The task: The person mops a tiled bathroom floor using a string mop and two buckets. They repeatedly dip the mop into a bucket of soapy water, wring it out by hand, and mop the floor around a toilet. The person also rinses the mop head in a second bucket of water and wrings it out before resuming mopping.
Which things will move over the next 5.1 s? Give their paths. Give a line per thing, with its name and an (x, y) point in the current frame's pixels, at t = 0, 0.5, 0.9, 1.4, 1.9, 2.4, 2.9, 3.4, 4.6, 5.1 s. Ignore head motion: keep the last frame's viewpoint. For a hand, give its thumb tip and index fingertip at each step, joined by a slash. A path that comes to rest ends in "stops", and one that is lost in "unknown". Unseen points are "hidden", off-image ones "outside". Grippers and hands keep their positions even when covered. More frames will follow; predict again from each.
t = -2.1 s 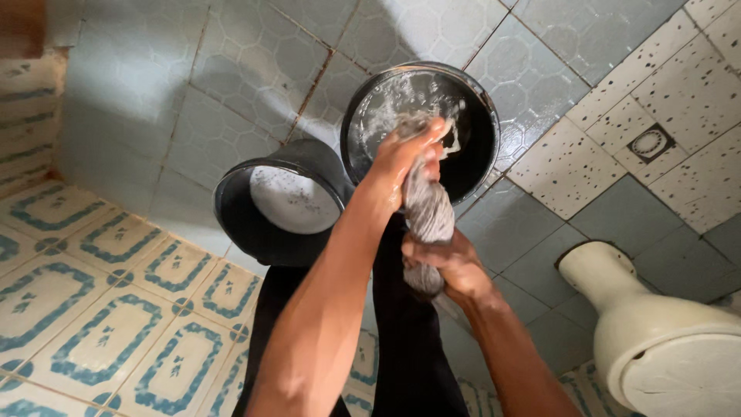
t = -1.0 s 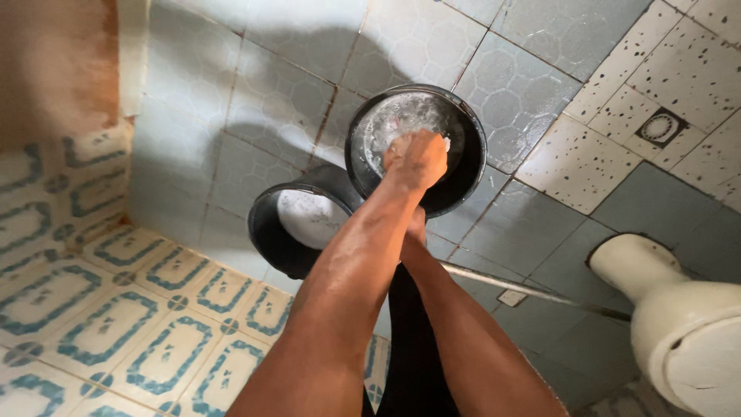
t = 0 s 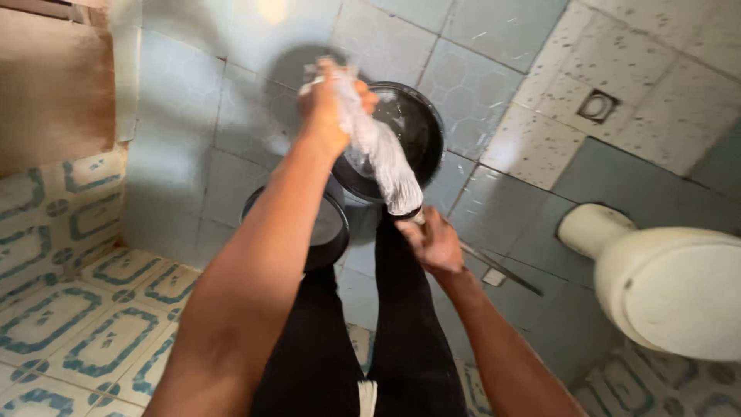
string mop with metal handle: (415, 215) (456, 317) (464, 381) outside (564, 345) outside outside outside (740, 232) (574, 350)
left hand: (330, 61)/(355, 73) (314, 220)/(302, 203) (400, 316)/(409, 300) (414, 324)/(429, 311) (455, 334)/(461, 316) (465, 348)/(468, 329) (476, 333)/(481, 316) (400, 363)/(410, 347) (381, 344)/(392, 330) (414, 362)/(428, 356)
right hand: (406, 219)/(421, 204) (444, 332)/(470, 341) (442, 382)/(462, 372) outside (565, 376)/(567, 371) outside outside outside (725, 321)/(708, 316) outside

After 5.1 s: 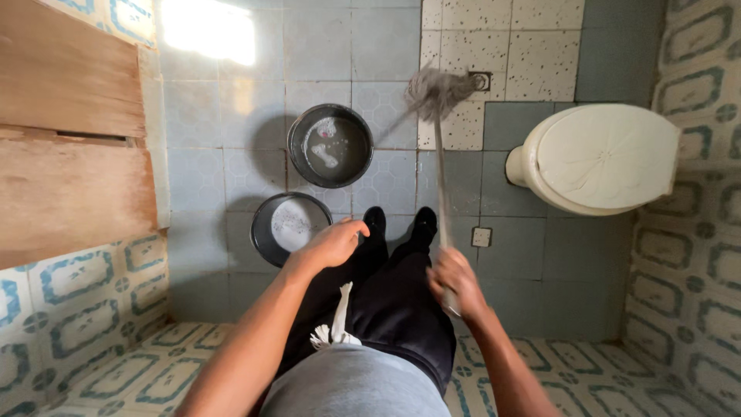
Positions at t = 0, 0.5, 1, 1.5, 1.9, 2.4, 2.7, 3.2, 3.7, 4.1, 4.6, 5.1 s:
string mop with metal handle: (441, 174) (529, 95) (474, 193) (455, 139) (511, 162) (480, 223) (434, 193) (511, 117) (502, 257) (424, 207) (446, 234) (463, 263)
left hand: (354, 234)/(364, 230) (340, 224)/(349, 217) (368, 236)/(375, 230) (379, 217)/(380, 208) (373, 237)/(381, 224) (379, 240)/(385, 224) (373, 233)/(379, 217) (353, 244)/(358, 228) (370, 238)/(377, 226) (357, 238)/(367, 226) (340, 241)/(348, 230) (367, 263)/(377, 248)
right hand: (436, 270)/(443, 277) (547, 163)/(543, 169) (516, 267)/(514, 268) (431, 223)/(439, 236) (500, 236)/(502, 239) (550, 309)/(547, 321) (419, 268)/(428, 277) (516, 166)/(519, 173) (576, 359)/(576, 377) (431, 280)/(430, 273) (412, 327)/(411, 327) (505, 360)/(502, 358)

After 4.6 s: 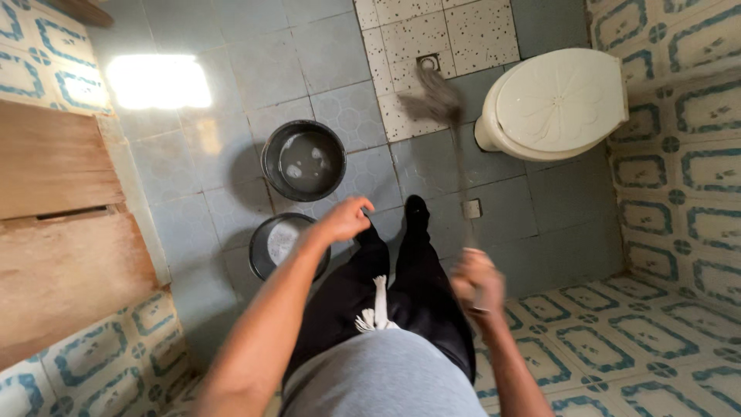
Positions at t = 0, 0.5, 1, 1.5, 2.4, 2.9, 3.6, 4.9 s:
string mop with metal handle: (462, 180) (485, 203) (486, 95) (473, 112) (460, 6) (492, 25) outside outside
left hand: (366, 223)/(370, 210) (398, 233)/(401, 219) (449, 189)/(450, 166) (433, 181)/(433, 164) (494, 47)/(489, 36) (442, 88)/(451, 96) (587, 60)/(576, 69) (542, 31)/(526, 54)
right hand: (461, 273)/(460, 273) (553, 274)/(549, 272) (530, 126)/(517, 125) (523, 191)/(522, 160) (533, 53)/(513, 52) (614, 80)/(602, 83) (687, 82)/(671, 85) outside/(636, 9)

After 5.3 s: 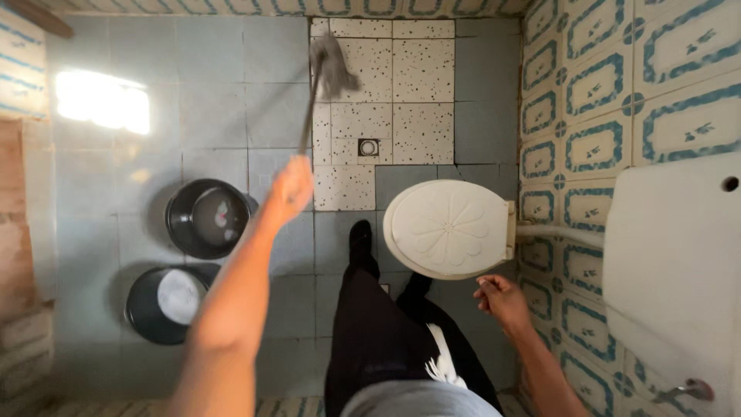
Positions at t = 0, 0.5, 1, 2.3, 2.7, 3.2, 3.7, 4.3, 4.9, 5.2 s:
string mop with metal handle: (310, 110) (309, 156) (344, 70) (282, 90) (304, 177) (388, 93) (312, 171) (348, 80) (394, 129) (293, 144)
left hand: (310, 180)/(310, 172) (308, 234)/(305, 245) (312, 108)/(313, 109) (291, 163)/(285, 170) (275, 235)/(278, 233) (389, 167)/(378, 167) (299, 286)/(286, 287) (335, 127)/(343, 133) (376, 223)/(369, 223) (294, 247)/(287, 250)
right hand: (483, 283)/(478, 285) (465, 243)/(459, 242) (457, 256)/(453, 257) (444, 271)/(442, 272) (416, 265)/(413, 266) (463, 284)/(459, 284) (435, 274)/(433, 274) (457, 292)/(454, 292) (443, 272)/(441, 274) (431, 263)/(430, 265)

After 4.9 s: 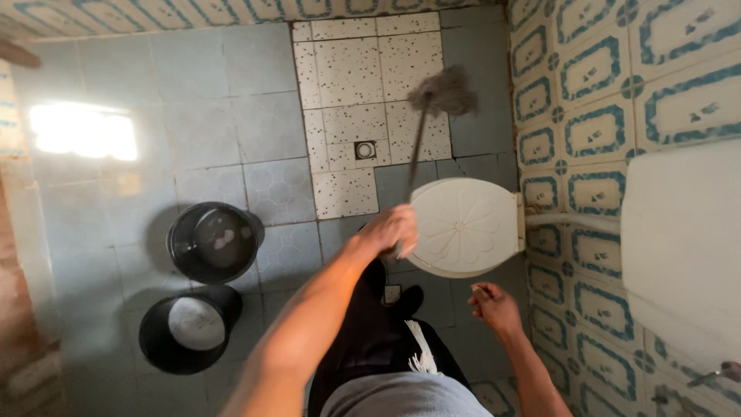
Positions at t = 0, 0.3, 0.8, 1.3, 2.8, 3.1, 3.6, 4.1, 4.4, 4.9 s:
string mop with metal handle: (417, 151) (318, 174) (311, 93) (428, 92) (398, 276) (354, 318) (204, 315) (226, 371) (250, 353) (246, 342)
left hand: (406, 246)/(399, 247) (328, 280)/(321, 283) (292, 141)/(297, 144) (414, 130)/(415, 137) (371, 300)/(368, 306) (328, 347)/(314, 354) (164, 353)/(169, 363) (185, 413)/outside outside (247, 392)/(230, 401)
right hand: (474, 288)/(471, 289) (462, 280)/(458, 281) (472, 304)/(469, 305) (488, 308)/(484, 309) outside outside outside outside outside outside

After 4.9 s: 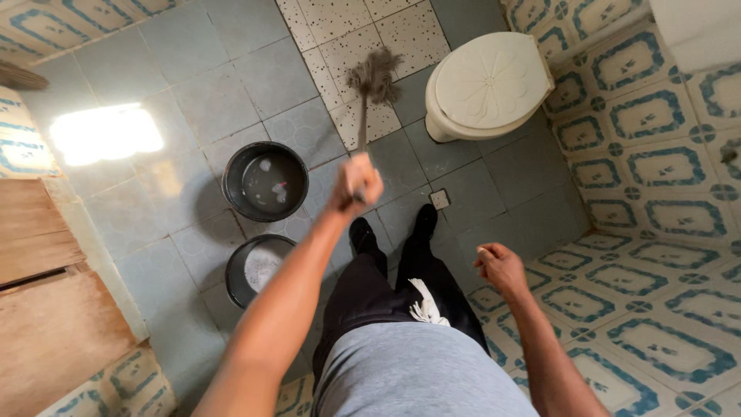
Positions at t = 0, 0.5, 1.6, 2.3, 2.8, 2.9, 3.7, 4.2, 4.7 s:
string mop with metal handle: (364, 122) (387, 132) (437, 161) (389, 139) (382, 160) (370, 136) (433, 173) (430, 189) (374, 133)
left hand: (375, 174)/(364, 184) (418, 198)/(419, 200) (336, 247)/(332, 241) (333, 184)/(329, 174) (295, 237)/(291, 229) (288, 230)/(284, 222) (304, 238)/(301, 226) (308, 228)/(302, 216) (296, 240)/(289, 226)
right hand: (481, 247)/(476, 250) (445, 218)/(445, 216) (537, 227)/(529, 214) (467, 213)/(459, 191) (445, 231)/(443, 215) (427, 198)/(426, 181) (494, 249)/(491, 229) (501, 270)/(498, 250) (430, 199)/(429, 185)

